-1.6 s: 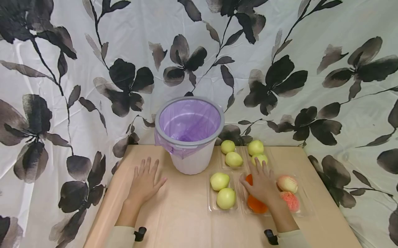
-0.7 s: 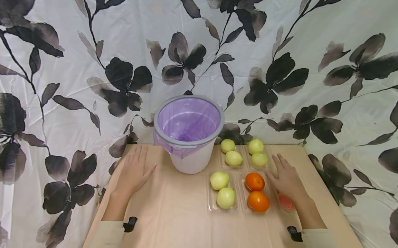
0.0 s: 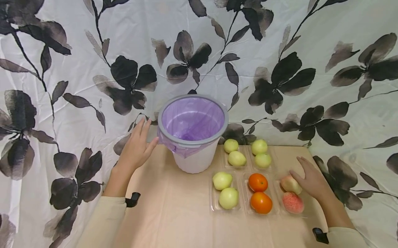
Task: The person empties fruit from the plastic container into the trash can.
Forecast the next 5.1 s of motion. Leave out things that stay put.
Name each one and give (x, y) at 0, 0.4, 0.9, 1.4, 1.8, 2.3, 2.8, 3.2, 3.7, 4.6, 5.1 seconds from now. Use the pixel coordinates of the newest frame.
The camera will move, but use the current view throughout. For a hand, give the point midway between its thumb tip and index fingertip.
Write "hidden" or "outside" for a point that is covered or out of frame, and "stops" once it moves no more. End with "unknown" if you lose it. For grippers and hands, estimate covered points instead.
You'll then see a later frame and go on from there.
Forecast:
clear plastic tray: (292, 196) (292, 196) (292, 196) (292, 196) (291, 196) (291, 195) (292, 194) (294, 189) (287, 177) (277, 157) (267, 133)
pale yellow peach: (290, 184) (290, 184) (290, 184) (290, 184) (290, 184) (288, 184) (290, 183) (291, 179) (287, 167) (276, 144) (267, 125)
pink peach: (293, 203) (293, 203) (293, 203) (293, 203) (293, 203) (291, 203) (294, 201) (295, 196) (289, 183) (276, 160) (265, 140)
left hand: (157, 129) (164, 118) (167, 114) stops
right hand: (299, 164) (309, 164) (313, 179) (310, 189) (309, 190) (309, 190) (312, 190) (314, 185) (309, 172) (298, 150) (289, 130)

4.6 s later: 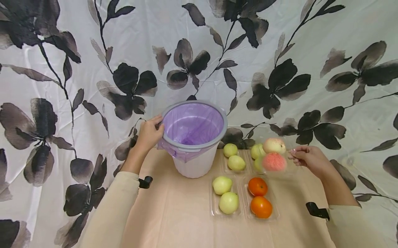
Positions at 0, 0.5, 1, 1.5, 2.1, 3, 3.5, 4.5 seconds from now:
clear plastic tray: (274, 155) (264, 137) (253, 123) (239, 108) (220, 100) (210, 98) (206, 98) (201, 99)
pale yellow peach: (274, 146) (265, 128) (253, 114) (241, 100) (220, 91) (207, 90) (203, 90) (196, 93)
pink peach: (274, 162) (264, 143) (252, 129) (238, 115) (217, 108) (207, 107) (203, 108) (199, 109)
right hand: (296, 153) (286, 133) (273, 118) (260, 104) (240, 96) (228, 93) (224, 95) (218, 95)

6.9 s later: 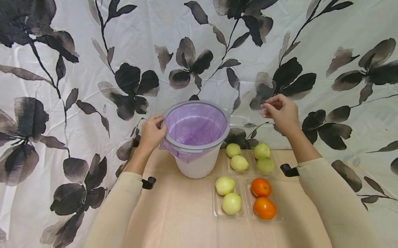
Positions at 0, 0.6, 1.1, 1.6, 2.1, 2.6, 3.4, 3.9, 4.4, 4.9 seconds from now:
clear plastic tray: (248, 103) (273, 127) (284, 145) (294, 168) (302, 187) (301, 196) stops
right hand: (270, 104) (296, 128) (306, 145) (317, 166) (324, 183) (324, 191) (325, 181) (311, 172) (293, 177) (283, 187)

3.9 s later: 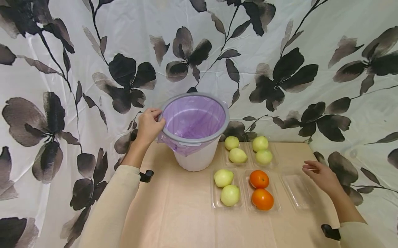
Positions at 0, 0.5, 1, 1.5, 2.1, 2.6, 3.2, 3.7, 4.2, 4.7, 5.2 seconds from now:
clear plastic tray: (262, 191) (262, 191) (262, 191) (262, 191) (261, 192) (264, 184) (264, 171) (263, 153) (260, 132) (251, 108) (235, 93)
orange: (259, 180) (259, 180) (259, 180) (259, 180) (260, 180) (261, 172) (262, 159) (263, 142) (260, 120) (253, 97) (236, 81)
orange: (262, 199) (262, 199) (262, 199) (262, 199) (263, 200) (266, 192) (265, 179) (265, 161) (260, 139) (250, 116) (233, 103)
right hand: (309, 166) (291, 171) (282, 180) (277, 187) (279, 189) (280, 181) (282, 167) (282, 150) (281, 128) (271, 103) (256, 88)

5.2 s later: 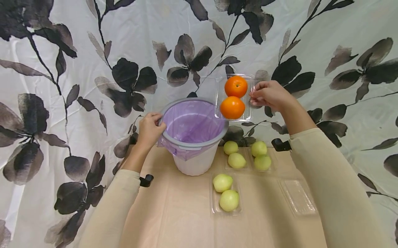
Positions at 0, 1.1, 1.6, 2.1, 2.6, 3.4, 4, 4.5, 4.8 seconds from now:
clear plastic tray: (234, 98) (211, 92) (207, 93) (206, 93) (210, 95) (243, 105) (270, 133) (267, 159) (264, 170)
orange: (236, 87) (208, 80) (203, 84) (200, 125) (194, 141) stops
orange: (233, 108) (207, 104) (204, 105) (188, 142) hidden hidden hidden hidden hidden
right hand: (255, 93) (228, 87) (225, 89) (223, 87) (228, 89) (263, 103) (291, 134) (287, 158) (284, 168)

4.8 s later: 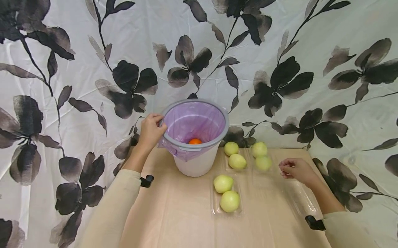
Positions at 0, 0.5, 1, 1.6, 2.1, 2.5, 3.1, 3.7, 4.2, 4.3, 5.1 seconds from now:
clear plastic tray: (265, 169) (261, 182) (263, 193) (264, 199) stops
clear plastic tray: (226, 194) (226, 194) (226, 194) (226, 194) (226, 194) (226, 194) (226, 194) (224, 194) (224, 193) (225, 193) (235, 175)
yellow-green lemon: (223, 183) (223, 183) (223, 183) (223, 183) (223, 183) (223, 183) (223, 183) (222, 183) (223, 183) (224, 183) (235, 164)
yellow-green lemon: (230, 201) (230, 201) (230, 201) (230, 201) (230, 201) (230, 201) (230, 201) (228, 200) (223, 200) (225, 201) (233, 183)
right hand: (285, 168) (282, 182) (285, 190) (286, 191) (275, 180) (261, 177) (245, 187) (242, 188) (244, 186) (244, 186) (258, 170)

